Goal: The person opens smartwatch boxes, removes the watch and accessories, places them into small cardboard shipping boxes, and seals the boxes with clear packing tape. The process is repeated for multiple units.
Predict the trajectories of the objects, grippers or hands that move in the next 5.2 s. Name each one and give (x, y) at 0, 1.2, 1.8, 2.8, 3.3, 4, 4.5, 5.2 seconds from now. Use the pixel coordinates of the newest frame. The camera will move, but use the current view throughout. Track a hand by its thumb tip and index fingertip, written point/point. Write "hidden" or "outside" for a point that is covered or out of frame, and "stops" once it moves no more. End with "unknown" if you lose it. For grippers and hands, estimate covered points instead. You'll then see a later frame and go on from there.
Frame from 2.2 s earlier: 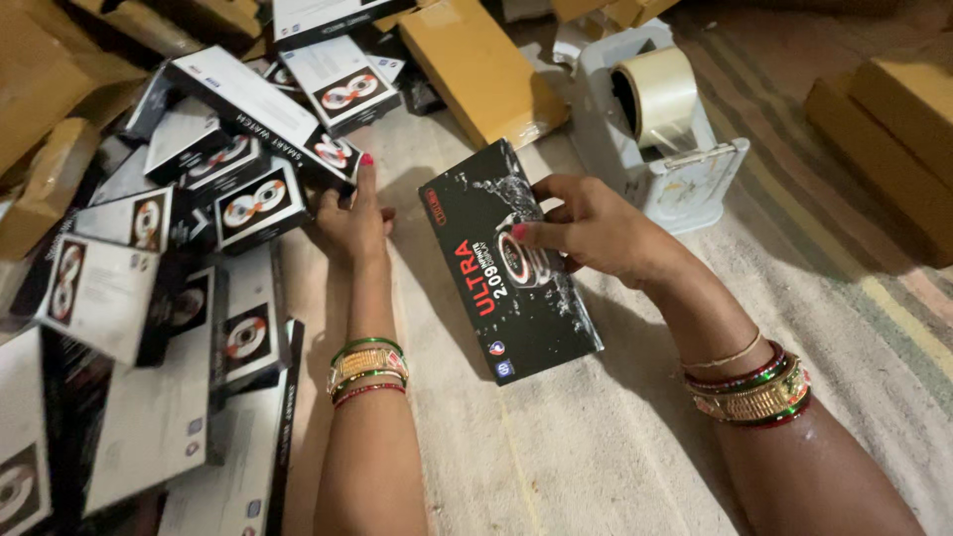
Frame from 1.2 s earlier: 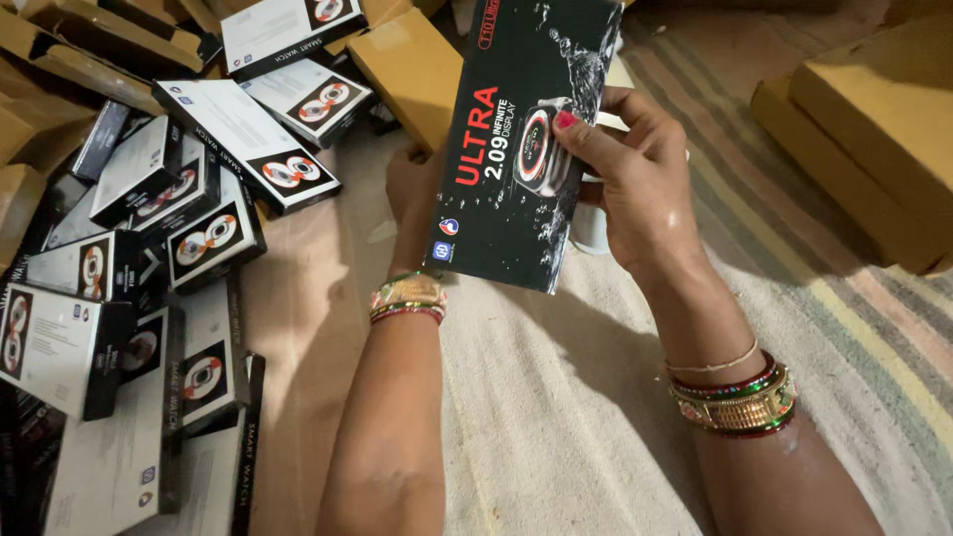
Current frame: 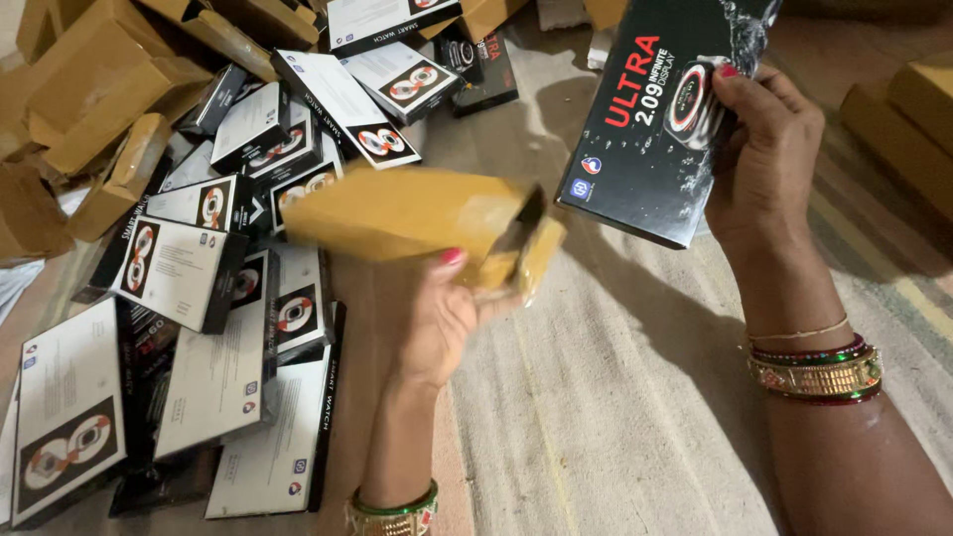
black ULTRA smartwatch box: (670, 104) (614, 119) (600, 150) (611, 176) (520, 208) (523, 251) (518, 241) (510, 226)
small brown cardboard shipping box: (421, 223) (454, 313) (473, 313) (484, 324) (457, 327) (445, 340) (493, 286) (492, 290)
left hand: (465, 260)/(495, 244) (541, 266)/(509, 255) (569, 293)/(493, 221) (543, 330)/(490, 218) (542, 299)/(448, 172) (553, 323)/(472, 189) (586, 281)/(501, 149) (573, 254)/(487, 188)
right hand: (729, 77)/(720, 70) (639, 112)/(694, 85) (612, 143)/(669, 105) (627, 183)/(708, 94) (542, 239)/(581, 154) (549, 255)/(538, 215) (570, 212)/(570, 219) (572, 237)/(585, 168)

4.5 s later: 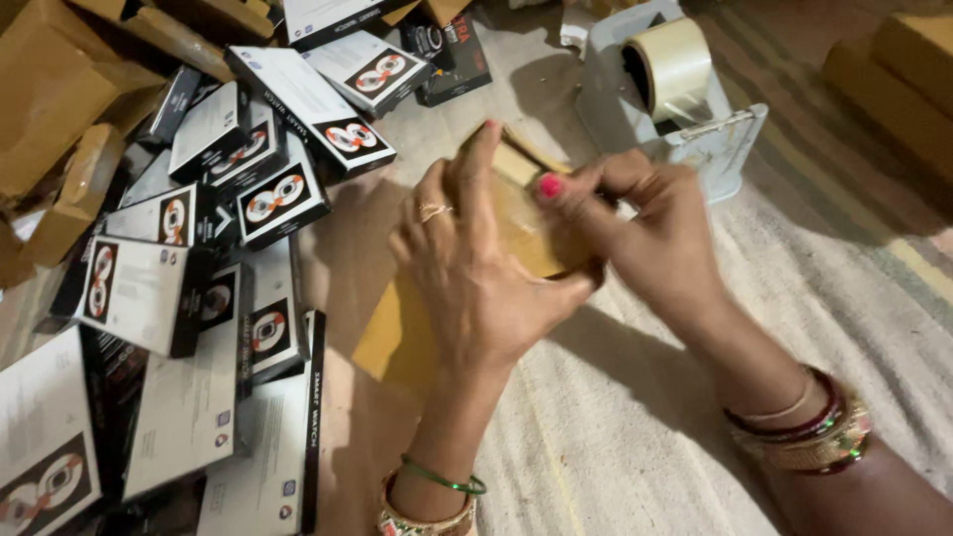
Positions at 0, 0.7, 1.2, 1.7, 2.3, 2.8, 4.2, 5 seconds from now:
black ULTRA smartwatch box: (503, 231) (493, 215) (510, 214) (502, 214) hidden hidden hidden hidden
small brown cardboard shipping box: (469, 275) (463, 282) (462, 290) (461, 287) (459, 291) (456, 289) (441, 299) (437, 304)
left hand: (576, 269)/(478, 134) (560, 241)/(466, 176) (581, 252)/(447, 154) (572, 248)/(441, 163) (566, 257)/(436, 164) (564, 256)/(427, 164) (539, 259)/(462, 177) (533, 263)/(464, 217)
right hand: (554, 197)/(556, 205) (558, 223)/(567, 150) (563, 198)/(554, 174) (579, 232)/(548, 183) (580, 208)/(564, 193) (570, 235)/(546, 193) (571, 244)/(531, 215) (560, 253)/(533, 233)

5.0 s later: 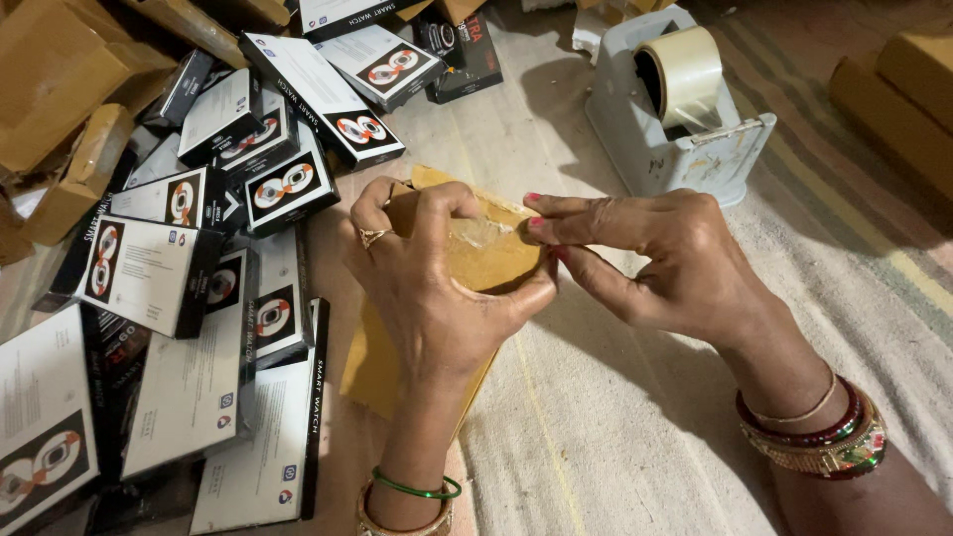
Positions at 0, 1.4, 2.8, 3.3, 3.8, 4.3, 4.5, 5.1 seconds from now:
small brown cardboard shipping box: (444, 295) (462, 309) (449, 289) (446, 303) (439, 307) (457, 301) (465, 301) (487, 293)
left hand: (539, 259)/(475, 210) (575, 294)/(540, 230) (554, 239)/(435, 182) (546, 256)/(404, 159) (512, 239)/(399, 168) (521, 255)/(413, 169) (524, 261)/(430, 176) (472, 255)/(421, 243)
right hand: (567, 249)/(543, 227) (691, 124)/(726, 121) (758, 166)/(766, 164) (525, 171)/(518, 159) (458, 176)/(495, 107) (469, 203)/(460, 164) (482, 193)/(474, 162) (505, 203)/(506, 151)

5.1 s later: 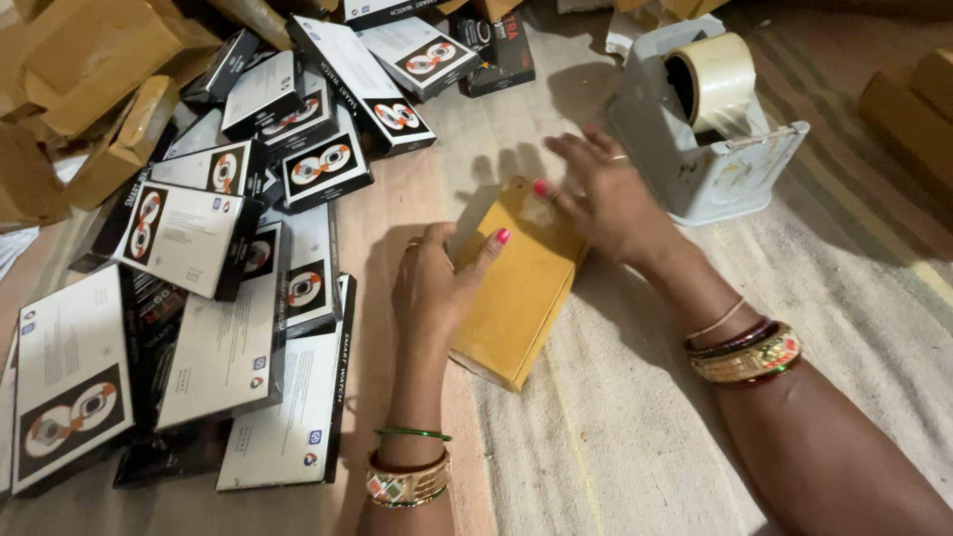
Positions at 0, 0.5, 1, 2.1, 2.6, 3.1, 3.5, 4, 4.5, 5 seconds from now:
small brown cardboard shipping box: (514, 283) (513, 291) (510, 230) (523, 239) (500, 210) (493, 221) (497, 213) (938, 50) hidden hidden
left hand: (503, 245)/(452, 232) (485, 246)/(469, 247) (491, 288)/(468, 259) (555, 262)/(485, 202) (366, 221)/(355, 194) (545, 266)/(476, 215) (491, 228)/(462, 202) (385, 223)/(419, 208) (447, 231)/(444, 225) (353, 189)/(375, 196)
right hand: (538, 197)/(542, 147) (501, 253)/(491, 199) (607, 110)/(577, 171) (497, 267)/(501, 188) (589, 146)/(597, 102) (501, 255)/(490, 206) (558, 182)/(585, 136) (952, 100)/outside (833, 223)/(853, 182) (508, 229)/(510, 221)

